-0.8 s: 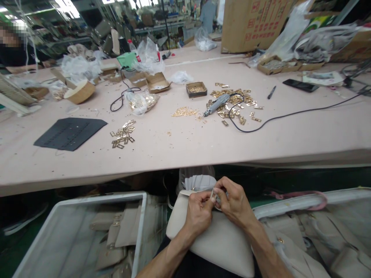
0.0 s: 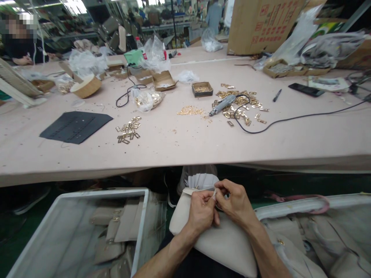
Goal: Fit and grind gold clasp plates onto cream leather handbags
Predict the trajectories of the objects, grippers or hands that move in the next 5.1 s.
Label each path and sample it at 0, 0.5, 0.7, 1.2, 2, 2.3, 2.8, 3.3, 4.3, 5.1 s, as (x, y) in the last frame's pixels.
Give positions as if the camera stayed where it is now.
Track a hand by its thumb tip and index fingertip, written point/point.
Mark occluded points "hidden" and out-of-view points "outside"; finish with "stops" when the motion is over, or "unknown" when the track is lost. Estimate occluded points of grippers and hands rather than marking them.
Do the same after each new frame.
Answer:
gold clasp front plate: (215, 194) (216, 196) (216, 195) (217, 196) (216, 197) (217, 199) (219, 198) (221, 198) stops
gold slotted clasp plate: hidden hidden hidden hidden hidden hidden hidden hidden (123, 139) (117, 145)
left hand: (221, 195)/(223, 202) (220, 197)/(221, 206) (220, 196)/(220, 205) (221, 197)/(223, 202) (218, 193)/(216, 196) (215, 196)/(214, 193) (136, 132)/(134, 129) (132, 133)/(128, 134) (121, 144)/(121, 142) (118, 146)/(115, 147)
right hand: (218, 190)/(216, 189) (222, 191)/(216, 190) (223, 190)/(216, 189) (217, 189)/(217, 186) (216, 187)/(217, 192) (217, 186)/(217, 192) (218, 190)/(217, 195) (220, 189)/(218, 193) (222, 190)/(220, 195) (222, 190)/(221, 195)

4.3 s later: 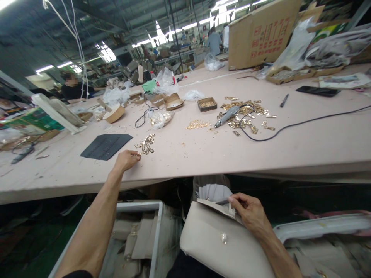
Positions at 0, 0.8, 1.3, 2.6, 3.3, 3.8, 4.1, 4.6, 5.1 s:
gold clasp front plate: (231, 208) (232, 208) (224, 206) hidden hidden hidden hidden hidden hidden
gold slotted clasp plate: (140, 154) (135, 160) (205, 188) (229, 204) (227, 205) (227, 205) (228, 203) stops
left hand: (139, 158)/(139, 157) (136, 160)/(134, 162) (201, 190)/(204, 191) (227, 207)/(232, 207) (225, 206)/(228, 209) (223, 206)/(230, 212) (228, 209)/(232, 206) (228, 211)/(231, 201) (230, 212)/(232, 204)
right hand: (229, 198)/(229, 205) (229, 198)/(230, 205) (223, 200)/(223, 202) (231, 202)/(225, 197) (233, 203)/(225, 197) (230, 203)/(224, 199) (230, 201)/(226, 197) (231, 203)/(225, 197) (233, 203)/(229, 199)

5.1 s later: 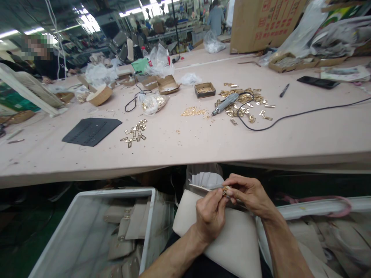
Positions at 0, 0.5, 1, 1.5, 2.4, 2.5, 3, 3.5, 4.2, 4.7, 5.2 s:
left hand: (224, 200)/(227, 193) (224, 194)/(227, 187) (227, 197)/(232, 189) (225, 192)/(229, 187) (225, 188)/(231, 186) (226, 189)/(231, 187) (223, 189)/(229, 191) (228, 194)/(235, 193) (231, 194)/(234, 190) stops
right hand: (228, 192)/(224, 188) (225, 184)/(219, 179) (230, 188)/(228, 184) (225, 184)/(225, 179) (226, 182)/(224, 178) (226, 183)/(224, 179) (224, 183)/(222, 183) (228, 183)/(226, 180) (229, 181)/(226, 178) (234, 189)/(228, 183) (235, 191)/(230, 185)

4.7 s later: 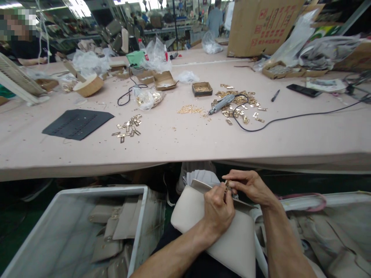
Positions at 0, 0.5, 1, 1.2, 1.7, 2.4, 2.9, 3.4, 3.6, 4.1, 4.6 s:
cream leather handbag: (215, 228) (215, 227) (215, 225) (215, 227) (215, 226) (209, 222) (202, 219) (197, 224) (186, 218) (169, 208) (175, 210)
gold slotted clasp plate: (226, 188) (227, 185) (227, 184) (227, 186) (227, 187) (217, 188) (215, 184) (203, 176) (193, 173) (176, 169) (182, 170)
left hand: (227, 191)/(231, 188) (227, 192)/(230, 188) (227, 190)/(231, 188) (228, 191)/(232, 190) (227, 185)/(234, 190) (222, 190)/(224, 200) (219, 186)/(224, 193) (205, 177)/(209, 182) (193, 173)/(199, 177) (175, 167)/(182, 171) (182, 168)/(189, 174)
right hand: (230, 184)/(224, 179) (230, 187)/(225, 181) (228, 185)/(225, 182) (229, 188)/(228, 186) (229, 186)/(227, 182) (220, 186)/(218, 191) (216, 177)/(219, 187) (224, 152)/(225, 160) (208, 148)/(211, 149) (179, 166)/(177, 163) (184, 166)/(181, 166)

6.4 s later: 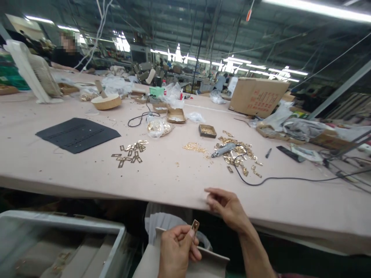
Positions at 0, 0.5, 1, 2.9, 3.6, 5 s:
cream leather handbag: (183, 266) (180, 266) (185, 265) (194, 248) (193, 251) (194, 258)
gold slotted clasp plate: (195, 227) (194, 228) (198, 227) (208, 223) (207, 226) (208, 229)
gray corded rotary tool: (224, 150) (225, 149) (227, 149) (242, 162) stops
left hand: (197, 228)/(196, 235) (196, 229)/(196, 237) (199, 228)/(198, 235) (210, 225)/(208, 232) (209, 229)/(207, 236) (209, 231)/(208, 238)

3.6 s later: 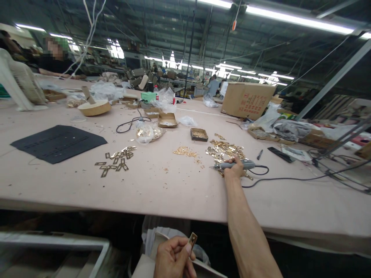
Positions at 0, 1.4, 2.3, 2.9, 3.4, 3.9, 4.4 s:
cream leather handbag: (175, 270) outside outside outside outside outside outside
gold slotted clasp plate: (192, 239) (193, 243) (192, 250) (191, 257) (186, 263) (194, 272) (191, 268)
gray corded rotary tool: (235, 165) (236, 166) (249, 250) (239, 274) outside outside (234, 195)
left hand: (193, 243)/(193, 250) (193, 246)/(194, 252) (194, 254)/(194, 259) (194, 257)/(193, 263) (189, 262)/(188, 269) (193, 271)/(191, 274) (189, 271)/(189, 274)
right hand: (236, 154)/(237, 161) (238, 156)/(239, 163) (232, 223)/(241, 219) (215, 238)/(228, 229) (195, 252)/(208, 242) (217, 251)/(223, 239) (249, 187)/(246, 184)

